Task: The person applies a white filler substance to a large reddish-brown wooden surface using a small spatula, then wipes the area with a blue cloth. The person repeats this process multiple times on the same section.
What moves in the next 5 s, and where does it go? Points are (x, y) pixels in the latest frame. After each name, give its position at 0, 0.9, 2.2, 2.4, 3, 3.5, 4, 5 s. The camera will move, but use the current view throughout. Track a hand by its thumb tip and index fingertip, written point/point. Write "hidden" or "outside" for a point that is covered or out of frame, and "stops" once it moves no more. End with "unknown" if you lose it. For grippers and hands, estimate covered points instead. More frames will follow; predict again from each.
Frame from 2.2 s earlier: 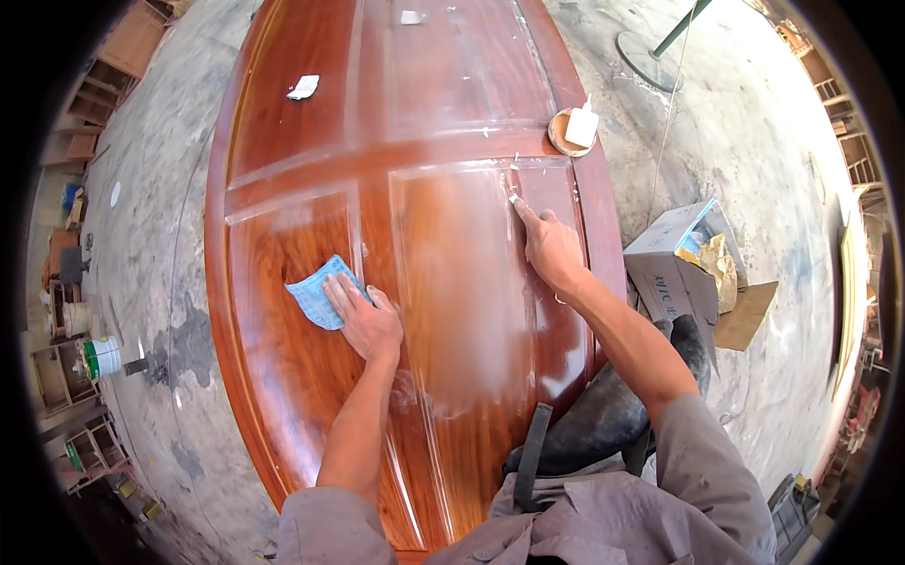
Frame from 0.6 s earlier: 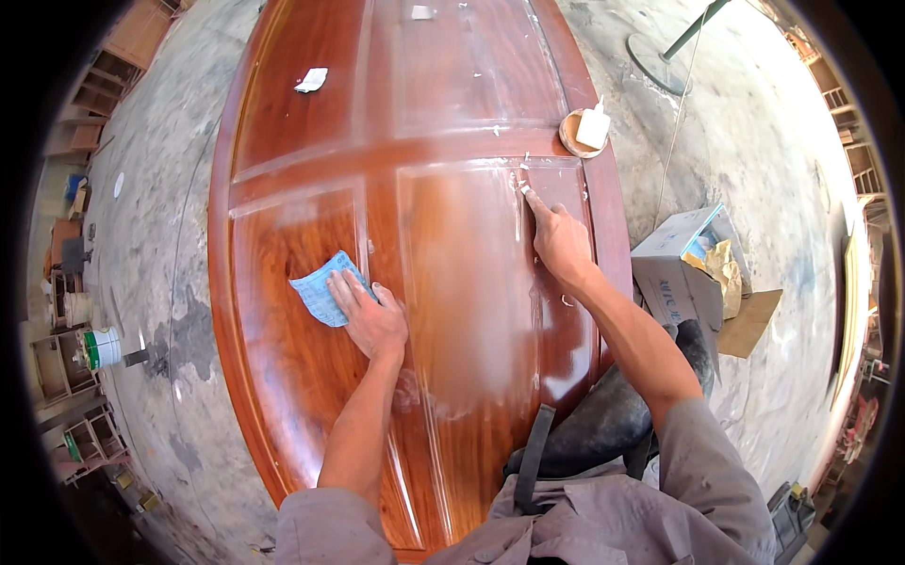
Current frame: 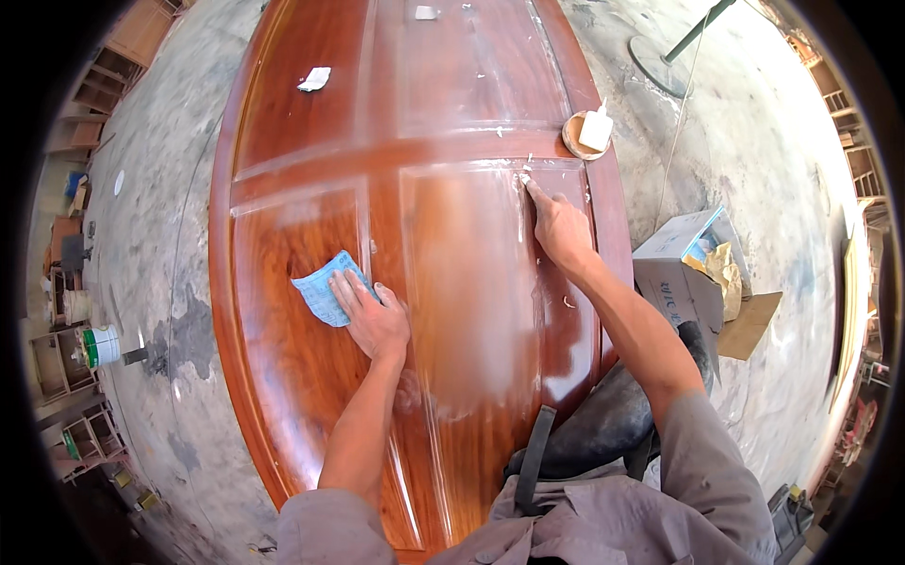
small spatula: (526, 179) (524, 252) (522, 242) (519, 252) (519, 251) (519, 232) (524, 224) (521, 215)
right hand: (547, 209)/(531, 184) (542, 284)/(528, 254) (536, 271)/(525, 242) (538, 281)/(522, 251) (537, 279)/(523, 250) (540, 268)/(523, 236) (542, 257)/(525, 228) (539, 249)/(524, 222)

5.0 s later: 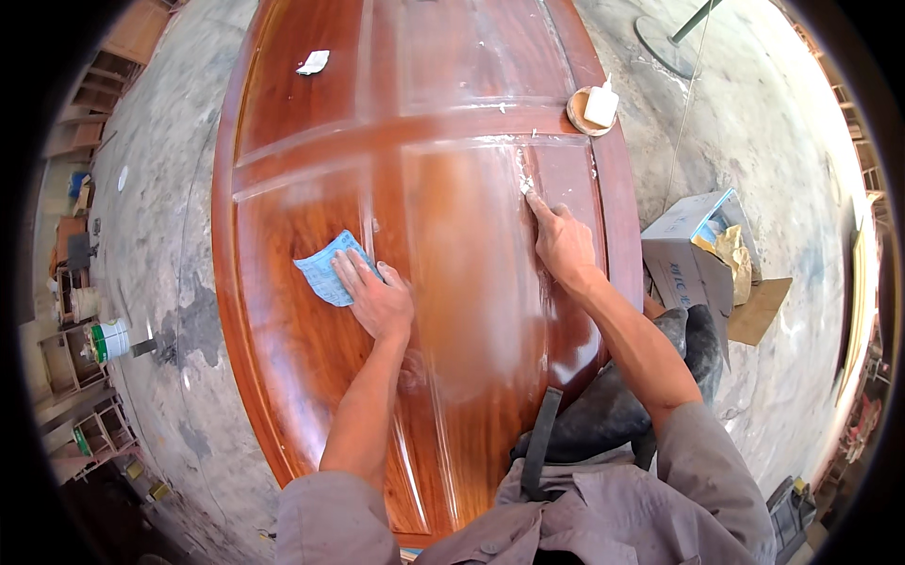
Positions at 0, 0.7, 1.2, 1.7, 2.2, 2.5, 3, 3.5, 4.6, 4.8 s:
small spatula: (529, 192) (531, 204) (527, 182) (529, 184) (526, 200) (528, 199) (527, 172) (529, 177) (525, 172) (528, 150)
right hand: (548, 226)/(532, 199) (551, 234)/(533, 205) (549, 217)/(531, 188) (547, 216)/(531, 189) (546, 224)/(530, 197) (549, 223)/(532, 196) (546, 201)/(530, 173) (543, 213)/(535, 181) (544, 205)/(530, 174) (542, 180)/(530, 151)

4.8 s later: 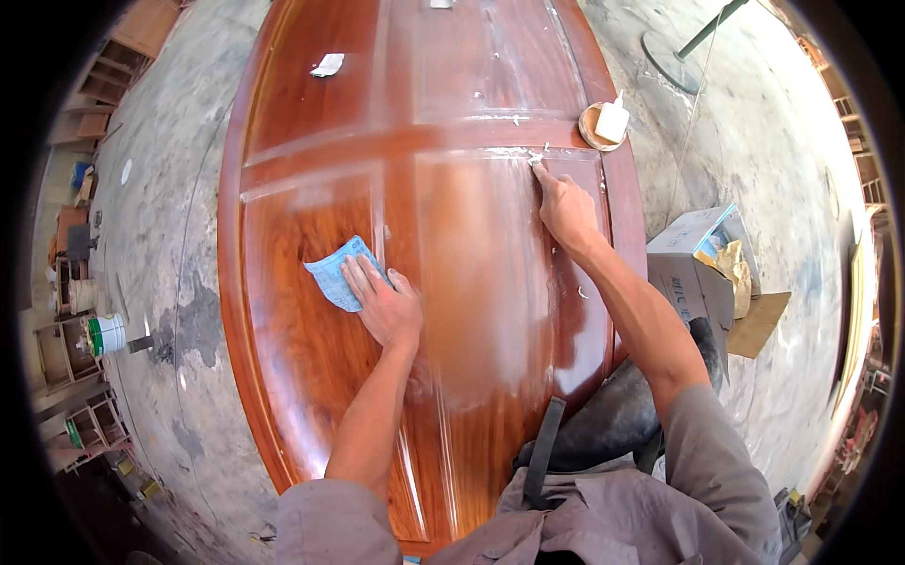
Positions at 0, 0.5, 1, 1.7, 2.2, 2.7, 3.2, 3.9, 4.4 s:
blue cloth-like sheet: (335, 281) (336, 279) (336, 279) (334, 280) (338, 278) (339, 275) (336, 280) (379, 256) (641, 339)
small spatula: (536, 164) (531, 192) (529, 188) (527, 181) (534, 183) (536, 169) (531, 195) (715, 365) (667, 377)
right hand: (548, 194)/(537, 164) (539, 218)/(535, 192) (543, 220)/(535, 193) (544, 212)/(529, 183) (555, 210)/(539, 184) (555, 195)/(539, 171) (556, 225)/(540, 200) (715, 372)/(715, 365) (674, 381)/(666, 394)

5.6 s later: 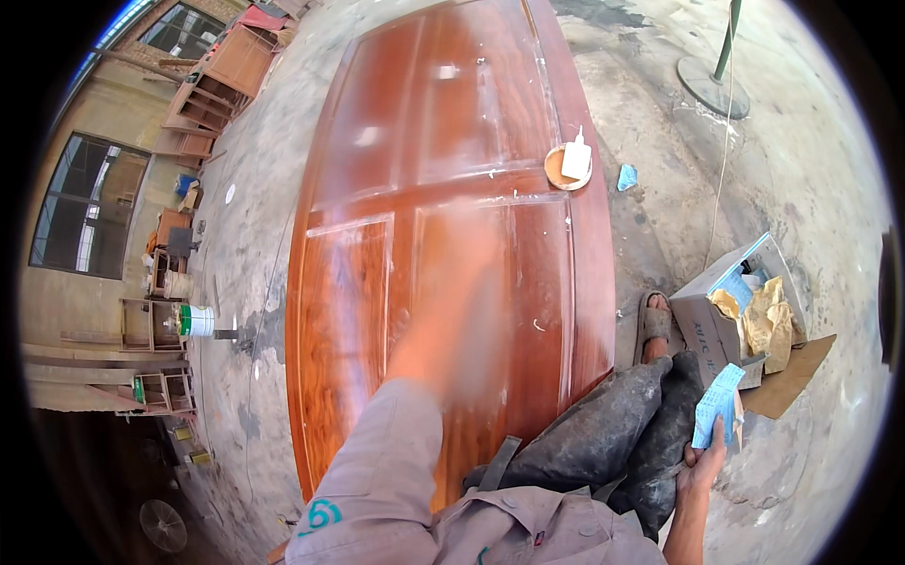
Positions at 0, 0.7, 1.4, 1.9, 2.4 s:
blue cloth-like sheet: (718, 404) (720, 400) (722, 398) (716, 394) (697, 399)
left hand: (498, 219)/(469, 199) (502, 238)/(474, 219) (544, 360)/(526, 318) (537, 311)/(514, 273) (538, 381)/(527, 340)
right hand: (718, 419)/(713, 415) (719, 416)/(716, 414) (721, 416)/(718, 414) (719, 411)/(717, 405) (701, 408)/(696, 401)

